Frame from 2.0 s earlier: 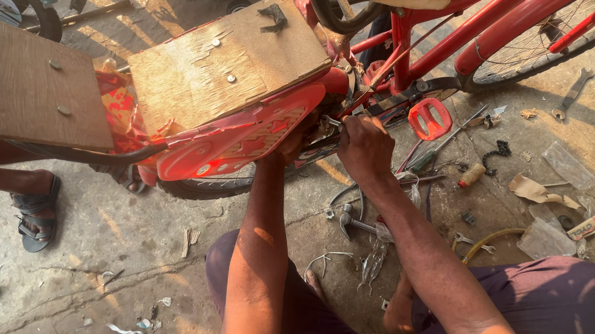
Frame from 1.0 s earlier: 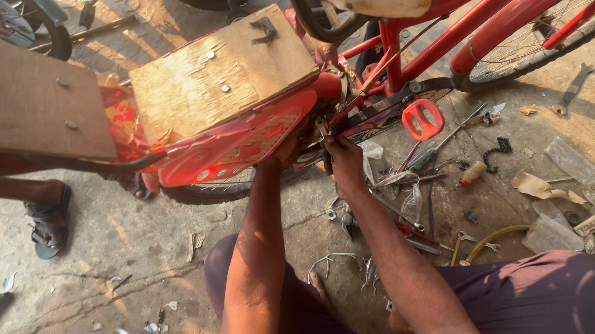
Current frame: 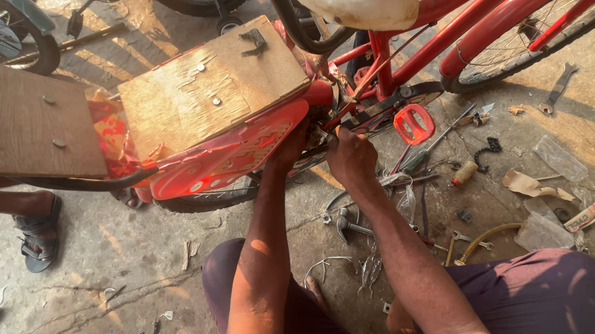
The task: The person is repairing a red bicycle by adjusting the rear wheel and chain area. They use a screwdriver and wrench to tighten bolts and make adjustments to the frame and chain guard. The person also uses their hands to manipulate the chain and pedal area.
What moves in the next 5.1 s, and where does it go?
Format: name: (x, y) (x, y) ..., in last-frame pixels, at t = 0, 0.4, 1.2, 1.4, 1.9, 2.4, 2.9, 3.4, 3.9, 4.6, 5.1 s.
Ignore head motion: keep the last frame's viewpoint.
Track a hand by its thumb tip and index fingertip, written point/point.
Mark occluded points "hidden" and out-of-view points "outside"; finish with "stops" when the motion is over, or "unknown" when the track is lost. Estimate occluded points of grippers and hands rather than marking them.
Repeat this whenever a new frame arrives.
red bicycle: (360, 88) (360, 88) (360, 88) (360, 88) (357, 86) (354, 79) (350, 74) (354, 78) stops
small silver wrench: (329, 131) (322, 134) hidden hidden hidden hidden hidden (490, 96) hidden hidden hidden
right hand: (330, 137)/(337, 142) (329, 135)/(330, 145) (369, 134)/(373, 128) (363, 152)/(366, 150) (372, 165)/(380, 166) (369, 158)/(370, 161) (368, 152)/(363, 161) (452, 105)/(459, 104) (369, 165)/(373, 165) (376, 154)/(375, 153) (365, 167)/(369, 162)

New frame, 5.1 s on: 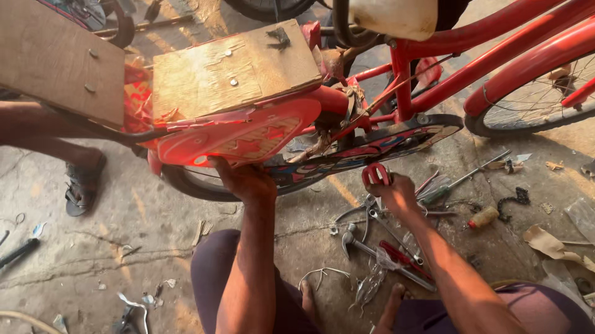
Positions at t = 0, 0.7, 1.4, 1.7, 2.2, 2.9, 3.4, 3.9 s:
left hand: (210, 162)/(224, 140) (206, 160)/(222, 139) (205, 164)/(218, 140) (210, 168)/(231, 145) (296, 176)/(285, 175) (319, 138)/(321, 137) (318, 137)/(319, 134) (256, 175)/(253, 171)

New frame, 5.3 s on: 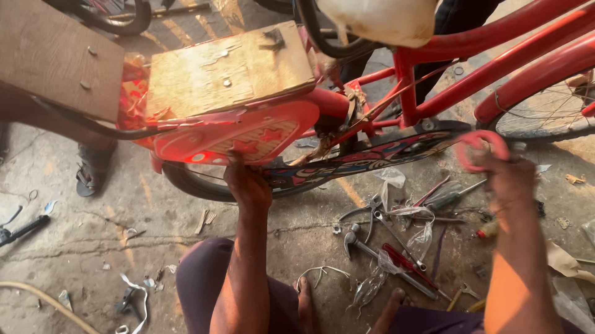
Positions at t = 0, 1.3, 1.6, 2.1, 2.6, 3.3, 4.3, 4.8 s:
red bicycle: (381, 109) (389, 98) (389, 102) (383, 96) (371, 111) (367, 98) (362, 94) (345, 99)
red-handled screwdriver: (404, 263) (404, 263) (404, 263) (404, 263) (404, 263) (404, 263) (496, 192) (563, 140)
left hand: (228, 154)/(245, 158) (233, 148)/(249, 152) (246, 145)/(264, 154) (293, 178)/(294, 173) (302, 35)/(280, 49) (280, 48)/(262, 38) (477, 87)/(466, 69) (453, 105)/(429, 97)
right hand: (448, 178)/(449, 173) (379, 194)/(392, 191) (384, 189)/(397, 184) (416, 177)/(418, 167) (384, 137)/(390, 129) (488, 208)/(483, 197) (424, 220)/(422, 223) (585, 107)/(580, 108)

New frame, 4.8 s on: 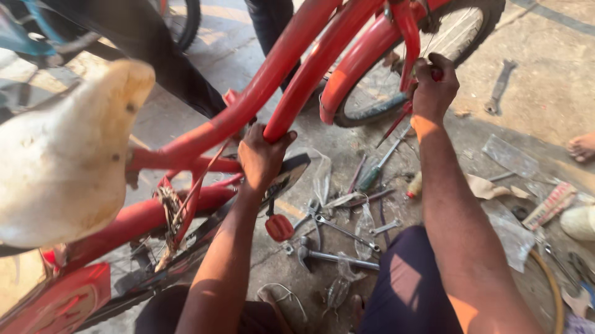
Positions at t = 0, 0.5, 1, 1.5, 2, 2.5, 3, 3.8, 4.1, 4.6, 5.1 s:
red bicycle: (205, 172) (202, 182) (187, 160) (219, 141) stops
red-handled screwdriver: (400, 121) (405, 117) (396, 124) (333, 163) (327, 157) (326, 154) (324, 152) (321, 155) (318, 158) stops
left hand: (293, 134)/(272, 135) (286, 127)/(277, 139) (279, 117)/(262, 114) (315, 156)/(314, 153) (308, 153)/(306, 150) (306, 153)/(303, 150) stops
right hand: (416, 67)/(417, 66) (396, 64)/(394, 67) (404, 70)/(411, 72) (360, 135)/(356, 141) (350, 141)/(351, 137) (352, 134)/(350, 133) (344, 129)/(340, 134) (341, 137)/(339, 135) (338, 139)/(336, 140) stops

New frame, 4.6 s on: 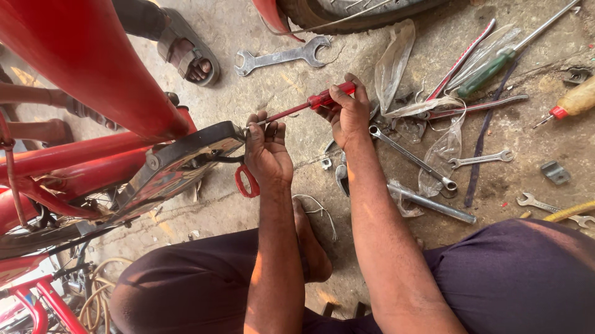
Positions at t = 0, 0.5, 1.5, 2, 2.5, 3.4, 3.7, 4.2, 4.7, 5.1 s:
red bicycle: (58, 158) (58, 158) (58, 158) (58, 158) (58, 158) (66, 177) (65, 182) (61, 188) (61, 192) (54, 189)
red-handled screwdriver: (307, 105) (306, 107) (307, 104) (308, 104) (304, 105) (303, 114) (305, 118) (304, 114) (303, 119) (300, 119)
left hand: (251, 128)/(254, 115) (252, 129)/(255, 117) (252, 127)/(255, 116) (250, 127)/(255, 117) (230, 152)/(218, 147) (224, 158)/(192, 146) (223, 157)/(190, 147) (218, 161)/(190, 149) stops

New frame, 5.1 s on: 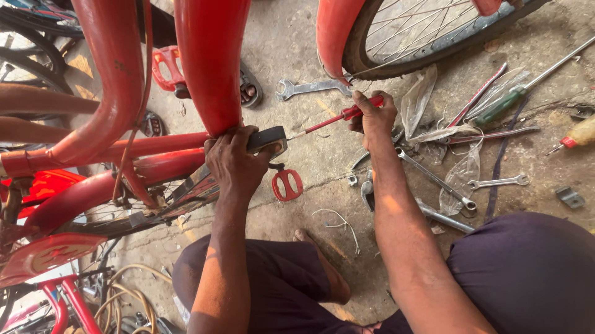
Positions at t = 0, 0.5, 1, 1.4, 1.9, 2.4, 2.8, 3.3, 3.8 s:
red bicycle: (149, 148) (144, 161) (76, 249) (68, 255) (85, 227) (117, 218) (121, 220) (156, 180) (156, 180)
red-handled screwdriver: (339, 117) (383, 163) (334, 250) stops
long silver ring spanner: (435, 179) (435, 179) (435, 179) (435, 179) (411, 152) (405, 153) (370, 159) (341, 181) (311, 168)
left hand: (275, 147)/(254, 131) (275, 149)/(258, 136) (161, 223)/(141, 222) outside outside outside (30, 252)/outside (298, 250)/(299, 224) (267, 253)/(269, 241)
right hand: (359, 94)/(373, 92) (391, 113)/(390, 115) (400, 157)/(404, 147) (396, 201)/(404, 192) (395, 191)/(405, 183) (376, 183)/(380, 173) (348, 198)/(351, 189) (338, 231)/(331, 213) (315, 274)/(313, 260)

